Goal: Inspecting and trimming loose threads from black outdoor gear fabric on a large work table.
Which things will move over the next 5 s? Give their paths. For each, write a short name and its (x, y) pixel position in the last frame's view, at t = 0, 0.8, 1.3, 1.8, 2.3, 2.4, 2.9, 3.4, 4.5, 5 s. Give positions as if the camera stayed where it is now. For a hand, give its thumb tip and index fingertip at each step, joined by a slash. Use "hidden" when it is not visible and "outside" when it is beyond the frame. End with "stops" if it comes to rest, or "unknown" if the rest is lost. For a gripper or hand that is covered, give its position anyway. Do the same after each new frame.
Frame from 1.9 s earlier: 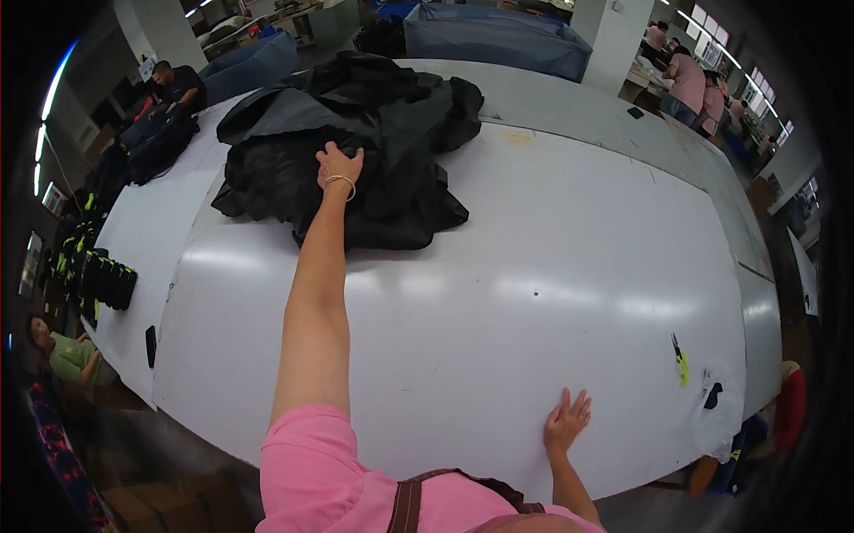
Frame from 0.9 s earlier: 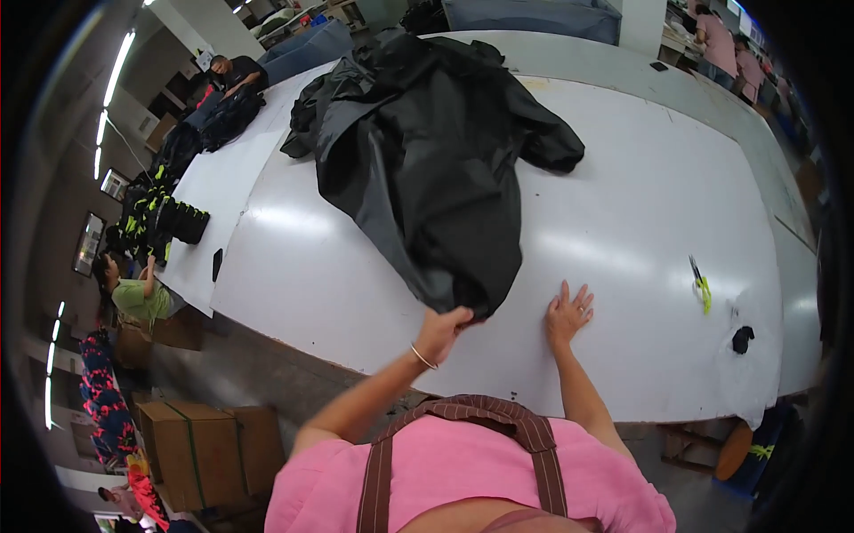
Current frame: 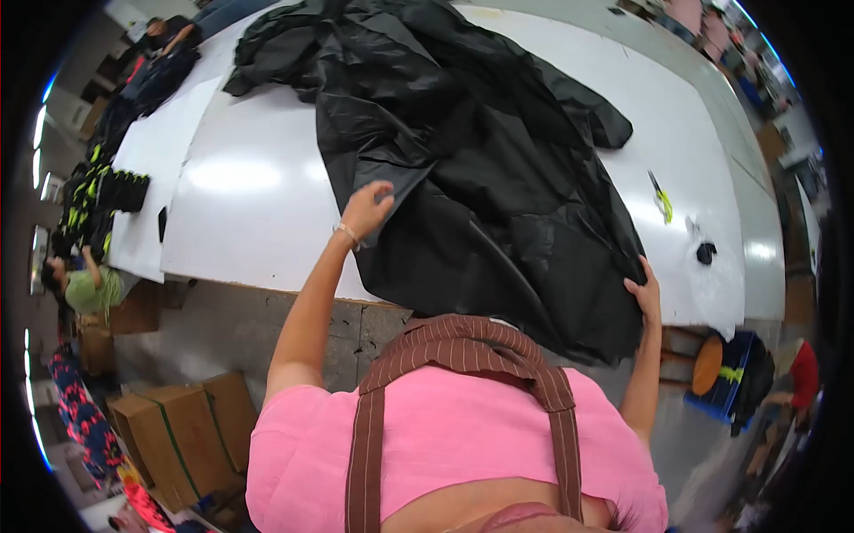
large black fabric cover with red tabs: (480, 180) (492, 166) (446, 171) (455, 180) (458, 186) (455, 185) (444, 178) (459, 161) (458, 152) (459, 142)
left hand: (392, 198)/(390, 186) (261, 113)/(260, 119) (279, 230)/(273, 216) (402, 267)/(400, 235) (393, 248)/(388, 242) (392, 249)/(388, 242) (393, 289)/(395, 284) (432, 165)/(436, 162) (471, 209)/(480, 200) (463, 193)/(470, 198)
right hand: (622, 279)/(629, 257) (670, 257)/(680, 240) (639, 259)/(648, 246) (652, 278)/(661, 256) (527, 240)/(524, 217) (503, 246)/(505, 216) (486, 292)/(483, 275) (497, 291)/(493, 271) (495, 178)/(491, 186) (477, 211)/(472, 205)

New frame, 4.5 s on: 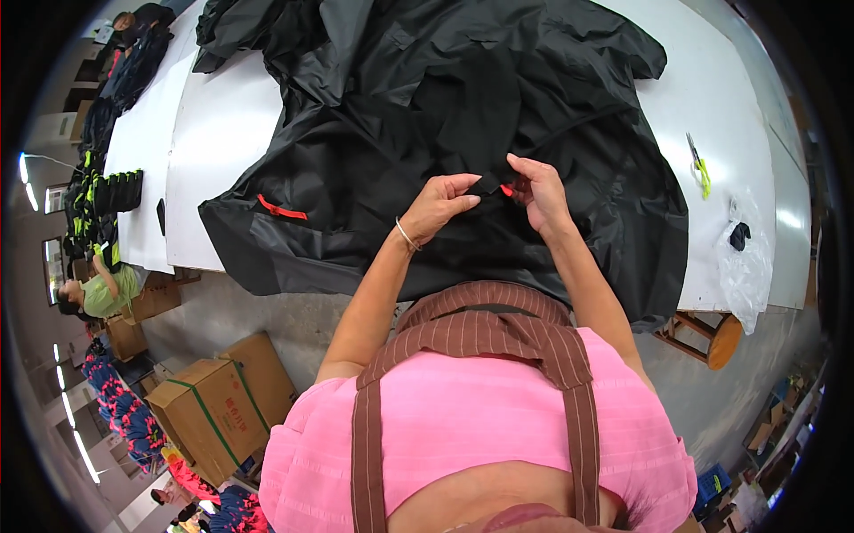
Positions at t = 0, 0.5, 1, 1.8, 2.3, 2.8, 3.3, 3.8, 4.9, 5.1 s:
large black fabric cover with red tabs: (460, 133) (461, 124) (472, 120) (531, 122) (523, 109) (473, 117) (426, 101) (440, 108) (448, 122) (446, 122)
thread snips with neon yellow ribbon: (695, 157) (695, 157) (695, 157) (695, 157) (685, 161) (602, 121) (544, 124) (515, 162) (495, 173) (502, 171)
left hand: (481, 200)/(492, 185) (471, 177)/(480, 180) (450, 173)/(454, 167) (461, 156)/(450, 145) (474, 153)/(478, 136) (477, 163)/(480, 147) (456, 142)/(459, 122) (465, 151)/(460, 140) (469, 169)/(464, 155) (468, 168)/(463, 154)
right hand: (511, 154)/(506, 166) (487, 206)/(482, 197) (515, 167)/(511, 160) (678, 156)/(674, 148) (678, 163)/(685, 159) (616, 127)/(601, 102) (536, 135)/(522, 104) (506, 170)/(508, 136) (491, 175)/(494, 165) (500, 175)/(501, 161)

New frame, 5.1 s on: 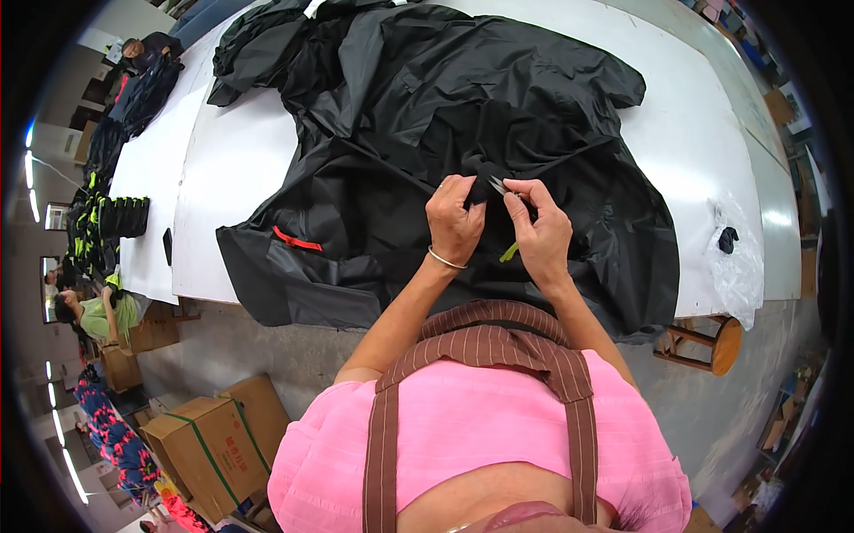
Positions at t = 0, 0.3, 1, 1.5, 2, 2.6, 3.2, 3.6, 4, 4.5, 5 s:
large black fabric cover with red tabs: (460, 153) (462, 154) (431, 166) (420, 178) (441, 178) (420, 169) (410, 172) (409, 173) (412, 165) (429, 168) (428, 169)
thread snips with neon yellow ribbon: (510, 193) (504, 196) (533, 209) (625, 109) (666, 108) (443, 140) (392, 152) (409, 143) (424, 140) (461, 152) (422, 128)
left hand: (480, 193)/(476, 180) (478, 198)/(476, 182) (470, 201)/(472, 183) (348, 209)/(346, 207) (376, 145)/(371, 140) (373, 160)/(382, 162) (375, 158)/(385, 158) (386, 157)/(395, 156) (431, 173)/(430, 171) (416, 138)/(407, 137) (414, 140)/(410, 141)
right hand: (509, 195)/(510, 184) (502, 196)/(503, 187) (515, 204)/(517, 197) (602, 91)/(602, 101) (648, 85)/(647, 100) (443, 147)/(441, 124) (395, 158)/(387, 143) (408, 150)/(402, 136) (421, 148)/(422, 125) (448, 160)/(446, 148) (424, 133)/(420, 118)

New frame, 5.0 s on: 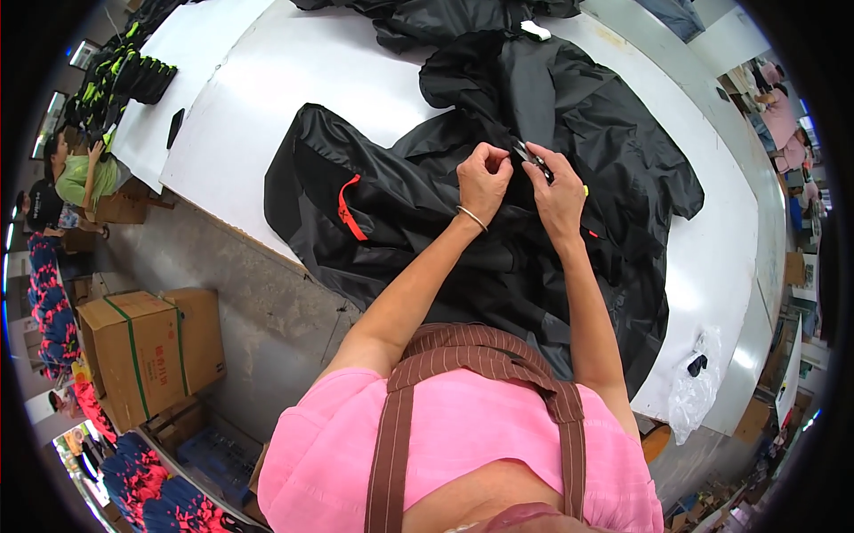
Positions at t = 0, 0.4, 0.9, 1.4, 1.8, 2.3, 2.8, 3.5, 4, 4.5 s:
large black fabric cover with red tabs: (507, 193) (534, 194) (546, 216) (567, 215) (580, 215) (591, 221) (592, 216) (574, 209) (560, 206) (555, 213)
thread snips with neon yellow ribbon: (534, 160) (554, 190) (655, 289) (656, 276) (665, 281) (666, 279) (664, 277) (657, 266) (660, 264) (585, 230)
left hand: (508, 159)/(504, 158) (386, 106)/(386, 109) (366, 122)/(370, 124) (613, 217)/(625, 208) (643, 244)/(639, 237) (651, 253)/(650, 250) (647, 253)/(648, 245) (635, 267)/(640, 256) (520, 174)/(509, 167) (506, 240)/(519, 240)
right hand: (529, 163)/(532, 146) (551, 200)/(553, 185) (651, 281)/(659, 277) (651, 267)/(653, 264) (659, 273)/(656, 271) (662, 271)/(662, 268) (661, 279)/(667, 269) (647, 269)/(665, 251) (652, 257)/(648, 251) (578, 228)/(571, 218)

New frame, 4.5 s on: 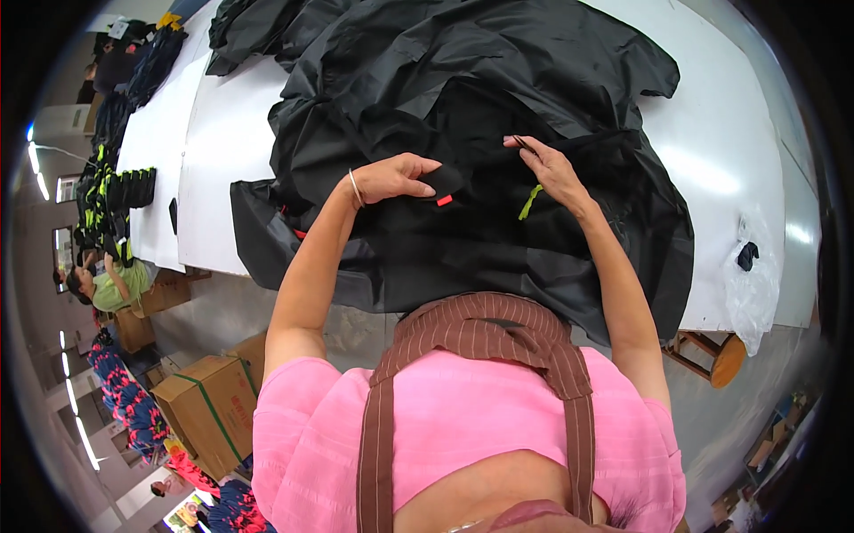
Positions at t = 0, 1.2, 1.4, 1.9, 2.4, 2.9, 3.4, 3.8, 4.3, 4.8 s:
large black fabric cover with red tabs: (480, 147) (478, 168) (474, 159) (464, 141) (461, 155) (456, 157) (466, 139) (476, 136) (476, 117) (477, 116)
thread snips with neon yellow ribbon: (530, 148) (557, 226) (554, 202) (512, 113) (505, 172) (508, 178) (545, 141) (584, 151) (516, 68) (510, 69)
left hand: (432, 197)/(451, 190) (367, 195)/(367, 174) (406, 183)/(412, 167) (438, 205)/(456, 206) (445, 177)/(445, 161) (421, 172)/(417, 154) (397, 142)/(400, 124) (400, 112)/(405, 102) (497, 102)/(494, 72) (498, 104)/(495, 73)
right hand: (520, 150)/(510, 143) (554, 229)/(548, 218) (547, 204)/(541, 195) (501, 118)/(494, 113) (497, 172)/(489, 165) (501, 177)/(494, 172) (540, 144)/(532, 134) (581, 147)/(576, 134) (510, 71)/(512, 58) (511, 72)/(510, 58)

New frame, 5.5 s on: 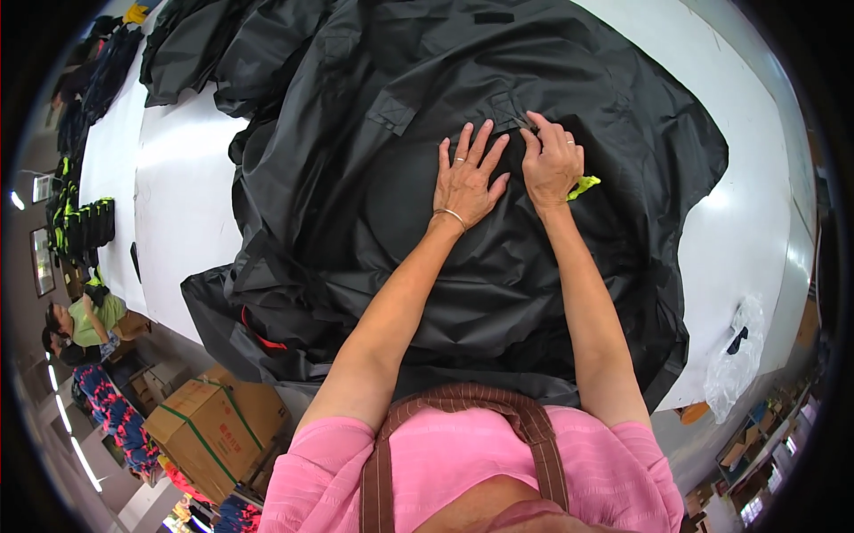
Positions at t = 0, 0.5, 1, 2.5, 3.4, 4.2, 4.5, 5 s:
large black fabric cover with red tabs: (474, 200) (474, 198) (475, 196) (482, 215) (450, 220) (456, 321) (468, 346) (515, 322)
thread snips with neon yellow ribbon: (531, 128) (530, 128) (524, 130) (656, 221) (649, 218) (606, 389) (601, 385) (601, 404)
left hand: (505, 180)/(507, 139) (506, 180)/(508, 139) (507, 179)/(507, 140) (343, 141)/(340, 115) (240, 128)/(225, 127) (264, 329)/(248, 312) (315, 250)/(305, 209) (427, 175)/(412, 140)
right hand: (528, 130)/(534, 114) (529, 131)/(532, 123) (522, 133)/(529, 128) (654, 218)/(654, 201) (647, 218)/(647, 202) (603, 390)/(603, 381) (594, 386)/(597, 379) (600, 399)/(602, 395)

